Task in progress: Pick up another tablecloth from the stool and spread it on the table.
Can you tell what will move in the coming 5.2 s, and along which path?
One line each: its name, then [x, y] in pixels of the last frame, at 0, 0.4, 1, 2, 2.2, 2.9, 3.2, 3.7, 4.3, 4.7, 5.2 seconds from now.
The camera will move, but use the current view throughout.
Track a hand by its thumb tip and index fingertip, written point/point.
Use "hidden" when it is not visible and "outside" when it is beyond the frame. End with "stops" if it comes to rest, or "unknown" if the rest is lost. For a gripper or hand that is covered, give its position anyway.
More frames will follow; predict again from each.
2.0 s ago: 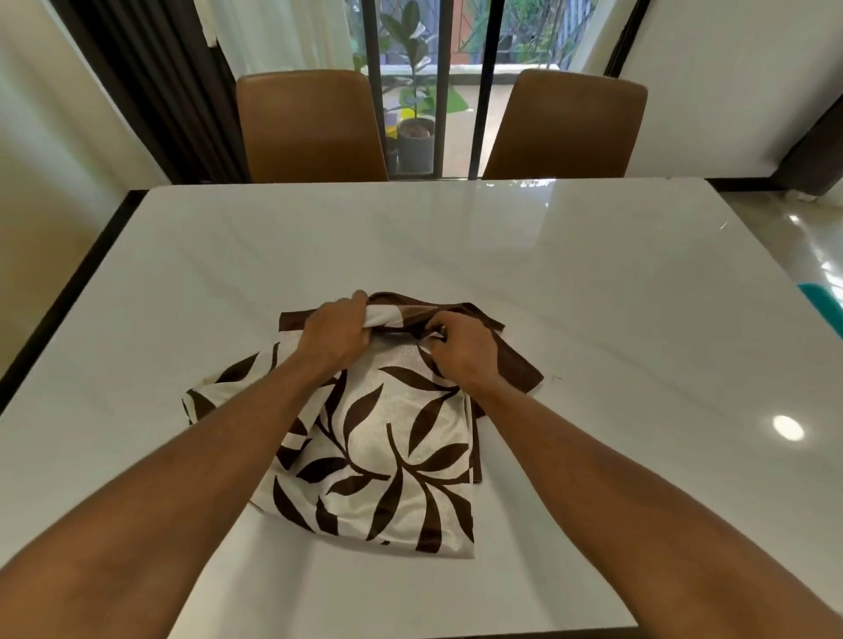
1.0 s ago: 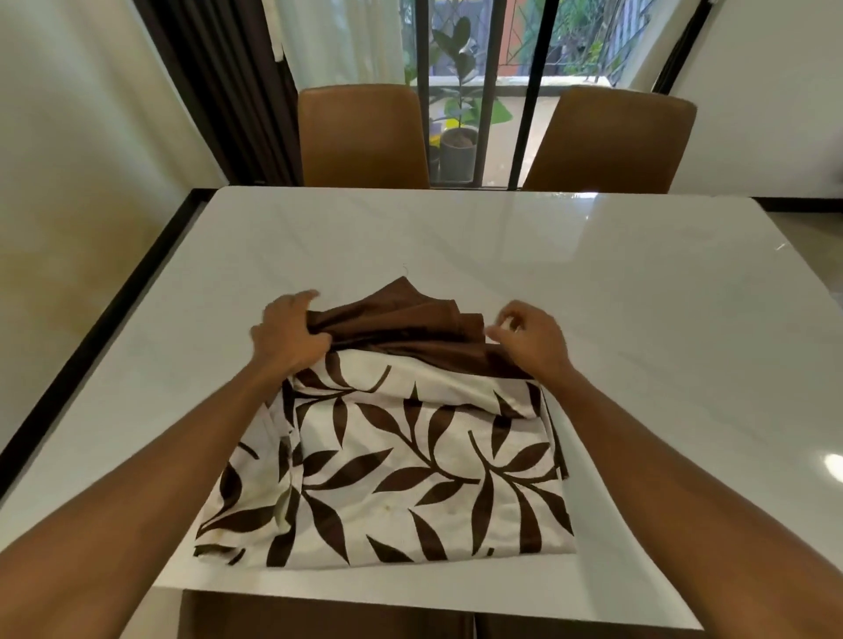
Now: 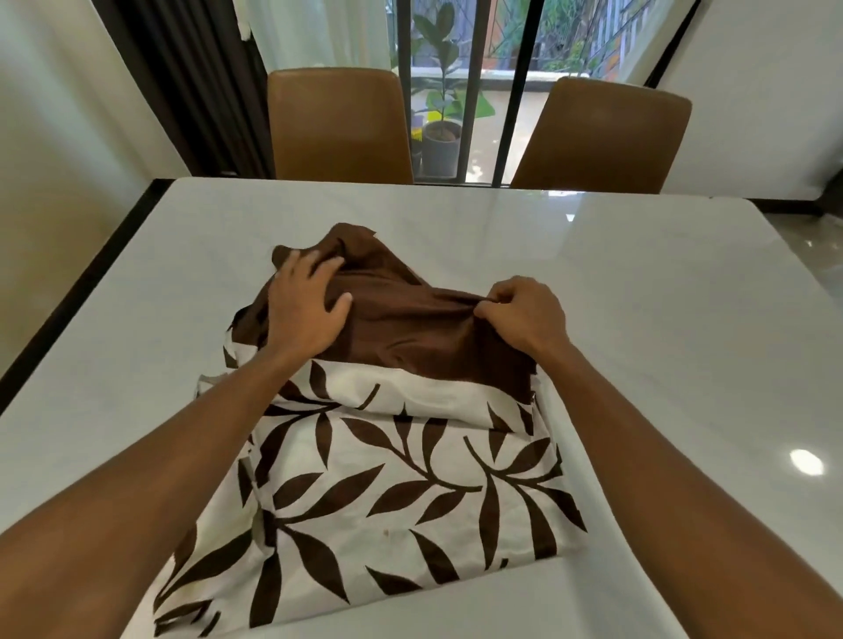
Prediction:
brown and white leaf-patterned tablecloth: [382, 435] [388, 440] [402, 418] [447, 373] [525, 366] [616, 383] [666, 393] [663, 387] [602, 398] [395, 404] [414, 388]
left hand: [345, 293]/[335, 259] [382, 329]/[375, 301] [403, 334]/[393, 295] [509, 419]/[479, 365] [532, 419]/[528, 361] [779, 541]/[743, 464] outside/[807, 427] [828, 443]/outside [384, 365]/[417, 321] outside [361, 439]/[359, 399]
right hand: [477, 302]/[481, 313] [442, 344]/[478, 325] [461, 241]/[477, 207] [589, 319]/[594, 313] [682, 373]/[692, 376] outside outside [839, 409]/[815, 405] [500, 232]/[495, 215] [166, 319]/[168, 292] [452, 420]/[483, 392]

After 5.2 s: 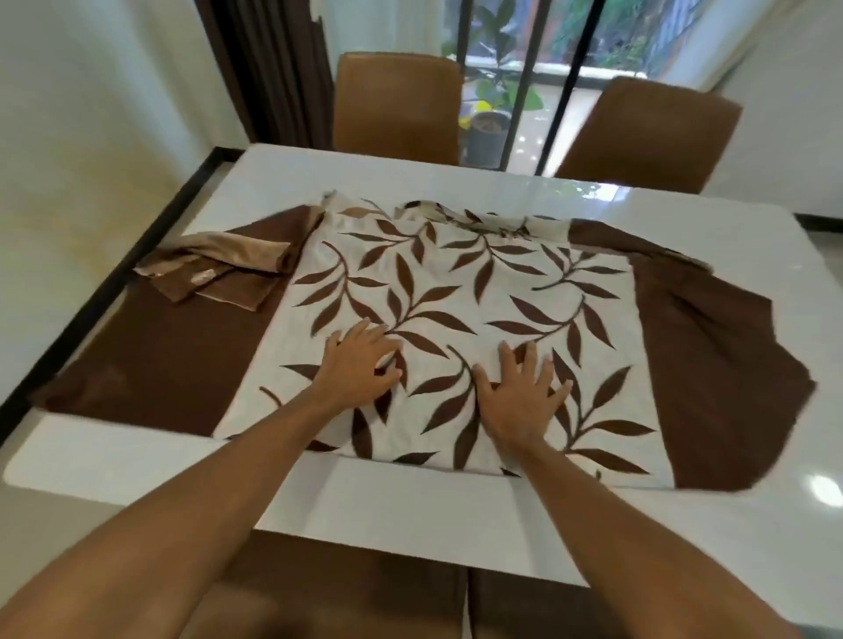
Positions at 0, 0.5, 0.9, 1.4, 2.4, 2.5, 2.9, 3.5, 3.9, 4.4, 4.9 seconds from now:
brown and white leaf-patterned tablecloth: [448, 336] [466, 330] [415, 344] [405, 351] [355, 342] [360, 338] [353, 342] [339, 359] [344, 368] [370, 363] [366, 361]
left hand: [401, 371]/[400, 341] [469, 372]/[457, 338] [501, 361]/[461, 339] [408, 419]/[397, 379] [323, 414]/[321, 373] [289, 439]/[290, 381] [170, 471]/[199, 417] [193, 486]/[187, 442] [251, 480]/[219, 425] [311, 421]/[294, 374] [356, 337]/[322, 324]
right hand: [479, 366]/[507, 349] [505, 339]/[528, 313] [429, 312]/[426, 284] [445, 354]/[466, 328] [366, 304]/[374, 289] [327, 352]/[333, 336] [292, 413]/[309, 367] [243, 484]/[250, 492] [493, 442]/[491, 449] [497, 434]/[520, 403] [375, 346]/[407, 310]

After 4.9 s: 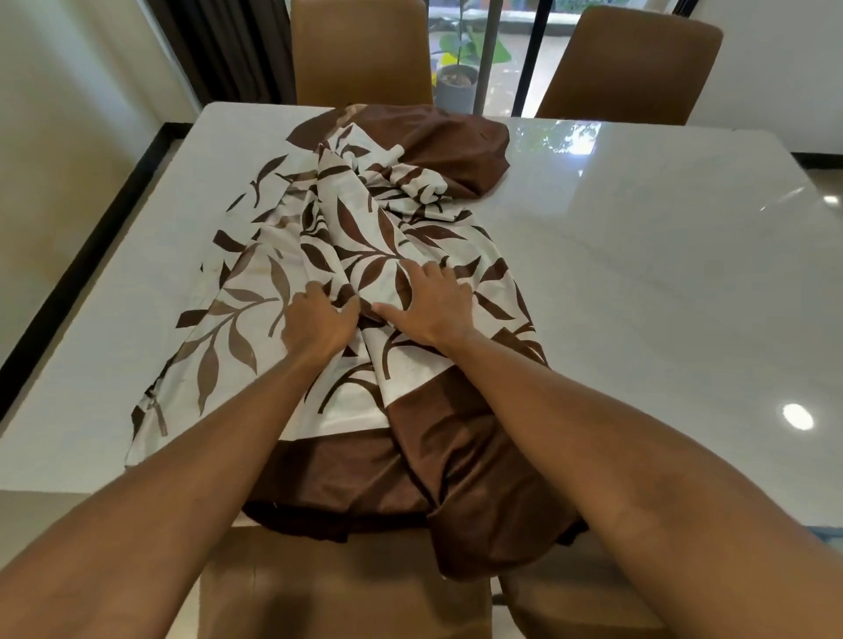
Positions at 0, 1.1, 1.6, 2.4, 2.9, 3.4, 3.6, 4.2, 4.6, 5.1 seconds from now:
brown and white leaf-patterned tablecloth: [369, 323] [389, 301] [384, 287] [452, 323] [456, 305] [475, 295] [475, 289] [494, 297] [493, 293] [454, 308]
left hand: [355, 297]/[317, 288] [318, 256]/[293, 239] [334, 222]/[338, 199] [327, 267]/[312, 232] [452, 203]/[436, 194] [423, 124]/[415, 130] [415, 188]/[404, 182] [478, 212]/[463, 186] [468, 221]/[466, 205] [362, 304]/[316, 284]
right hand: [377, 304]/[406, 264] [445, 242]/[472, 216] [457, 209]/[455, 204] [639, 297]/[655, 272] [521, 214]/[535, 197] [594, 172]/[599, 185] [603, 204]/[608, 194] [573, 230]/[583, 211] [595, 210]/[603, 199] [490, 296]/[504, 267]

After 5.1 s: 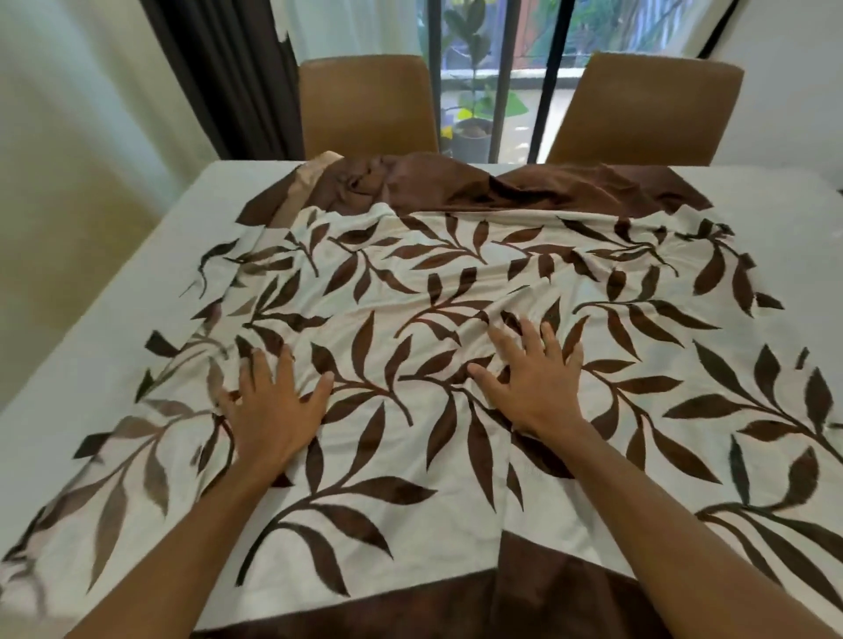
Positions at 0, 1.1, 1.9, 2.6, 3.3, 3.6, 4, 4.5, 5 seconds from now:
brown and white leaf-patterned tablecloth: [435, 375] [605, 403] [604, 408] [609, 403] [612, 416] [599, 413] [630, 415] [613, 419] [589, 424]
left hand: [326, 371]/[281, 346] [532, 421]/[486, 391] [522, 408]/[485, 388] [439, 414]/[417, 397] [357, 424]/[360, 426] [366, 392]/[377, 395] [446, 426]/[414, 390] [369, 432]/[379, 400] [322, 378]/[370, 380]
right hand: [475, 363]/[494, 326] [600, 326]/[604, 313] [503, 298]/[504, 300] [483, 393]/[468, 357] [478, 358]/[465, 337] [447, 418]/[440, 370] [457, 414]/[444, 367] [499, 425]/[486, 386] [332, 392]/[336, 339]

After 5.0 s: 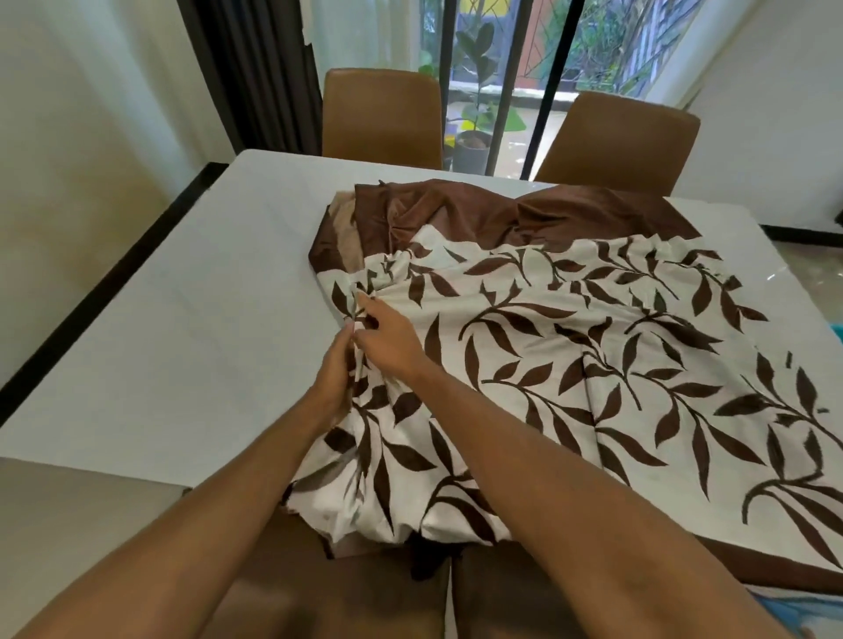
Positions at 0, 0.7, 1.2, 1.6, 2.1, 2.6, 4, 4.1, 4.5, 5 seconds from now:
brown and white leaf-patterned tablecloth: [540, 369] [525, 348] [487, 356] [288, 317] [271, 351] [247, 340] [271, 266] [262, 257] [242, 215] [255, 223]
left hand: [352, 322]/[384, 329] [406, 333]/[416, 329] [329, 432]/[344, 422] [27, 330]/[40, 332] [21, 398]/[34, 380] [28, 370]/[44, 350] [253, 170]/[253, 179] [266, 165]/[275, 185] [264, 130]/[276, 156] [185, 129]/[186, 150]
right hand: [357, 334]/[361, 298] [429, 335]/[422, 330] [433, 239]/[433, 219] [194, 166]/[194, 142] [159, 324]/[180, 292] [161, 312]/[189, 299] [289, 203]/[275, 197] [280, 193]/[266, 185] [250, 160]/[244, 158] [254, 168]/[255, 163]

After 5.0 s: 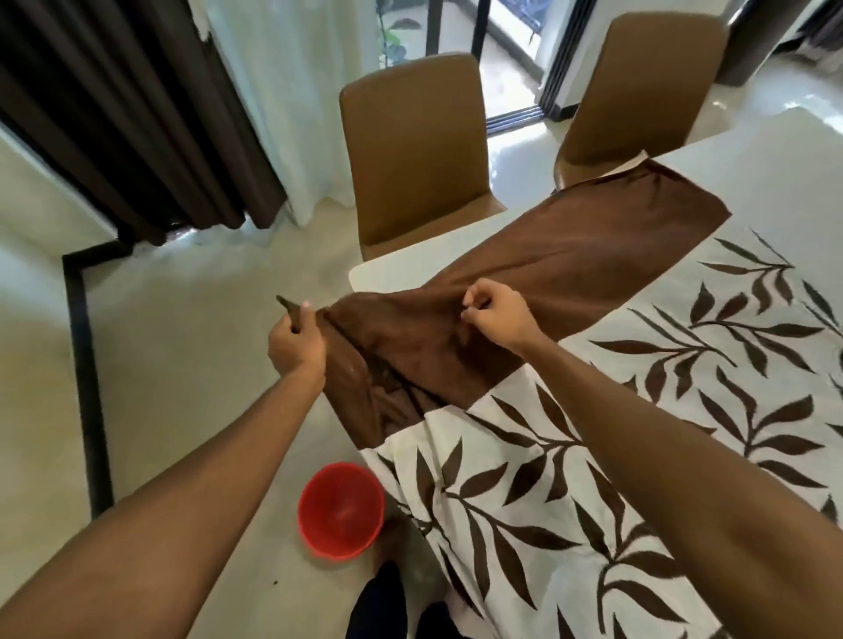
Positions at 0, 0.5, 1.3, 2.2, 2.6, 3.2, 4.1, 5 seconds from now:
brown and white leaf-patterned tablecloth: [626, 408] [629, 419] [619, 409] [608, 426] [637, 466] [685, 490] [722, 428] [716, 527]
left hand: [299, 302]/[308, 329] [331, 327]/[317, 306] [337, 280]/[338, 294] [517, 418]/[510, 376] [519, 416]/[498, 379] [757, 538]/[748, 504] [798, 447]/[763, 409] [667, 494]/[623, 467]
right hand: [465, 313]/[466, 307] [484, 303]/[491, 297] [433, 276]/[432, 277] [648, 532]/[676, 517] [664, 631]/[696, 588] outside outside outside

